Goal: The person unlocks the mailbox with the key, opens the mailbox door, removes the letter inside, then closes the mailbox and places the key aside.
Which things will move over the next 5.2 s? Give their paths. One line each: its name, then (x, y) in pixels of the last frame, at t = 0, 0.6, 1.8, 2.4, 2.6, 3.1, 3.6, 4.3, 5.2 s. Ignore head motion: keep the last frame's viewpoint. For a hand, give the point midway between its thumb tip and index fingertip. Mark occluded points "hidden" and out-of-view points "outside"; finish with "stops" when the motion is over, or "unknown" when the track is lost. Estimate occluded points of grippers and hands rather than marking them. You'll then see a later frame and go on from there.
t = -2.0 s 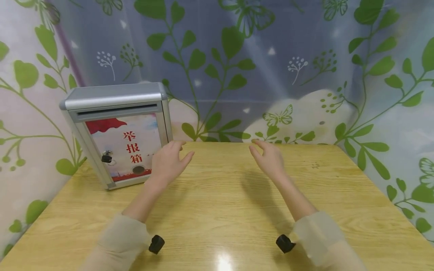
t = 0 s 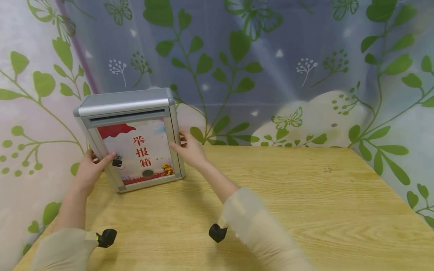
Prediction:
silver mailbox with printed door: (133, 142) (133, 142) (146, 139) (161, 132) (167, 128) (185, 122) (203, 121) (228, 123) (249, 133)
black-headed keys: (117, 162) (117, 162) (130, 160) (144, 150) (149, 147) (167, 141) (183, 139) (207, 139) (228, 147)
left hand: (113, 149) (115, 148) (129, 144) (140, 134) (145, 131) (161, 125) (178, 124) (200, 124) (220, 131)
right hand: (178, 136) (175, 137) (189, 136) (201, 129) (207, 125) (224, 120) (236, 122) (259, 126) (277, 136)

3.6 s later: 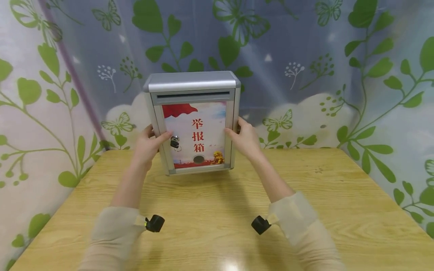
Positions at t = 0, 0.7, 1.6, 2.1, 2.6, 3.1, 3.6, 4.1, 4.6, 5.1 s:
silver mailbox with printed door: (194, 125) (220, 126) (241, 135) (244, 138) stops
black-headed keys: (174, 143) (199, 143) (220, 151) (224, 152) stops
left hand: (169, 128) (191, 128) (212, 134) (215, 136) (217, 137) (216, 138) (210, 126) (208, 110) (220, 104) (229, 109)
right hand: (227, 126) (250, 129) (268, 138) (270, 140) (272, 141) (273, 141) (278, 139) (279, 140) (267, 143) (241, 151)

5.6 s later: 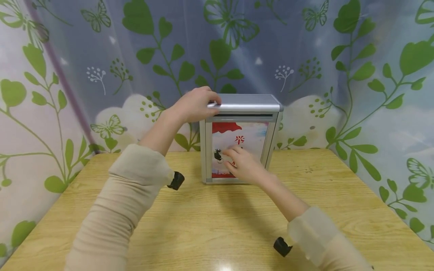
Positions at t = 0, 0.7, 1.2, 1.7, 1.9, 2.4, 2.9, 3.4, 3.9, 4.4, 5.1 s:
black-headed keys: (218, 156) (217, 156) (217, 155) (218, 153) (218, 152) (218, 152) (219, 155) (221, 161) (226, 167) (233, 175) (244, 182)
right hand: (223, 157) (217, 157) (217, 157) (218, 158) (218, 158) (217, 155) (218, 159) (223, 166) (227, 170) (232, 175) (242, 183)

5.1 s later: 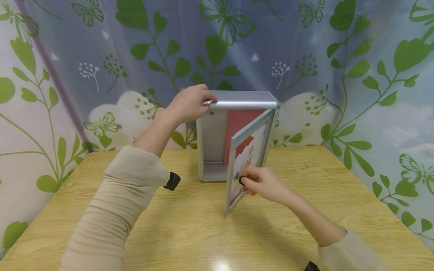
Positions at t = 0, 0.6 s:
black-headed keys: (241, 180) (255, 185)
right hand: (239, 180) (252, 184)

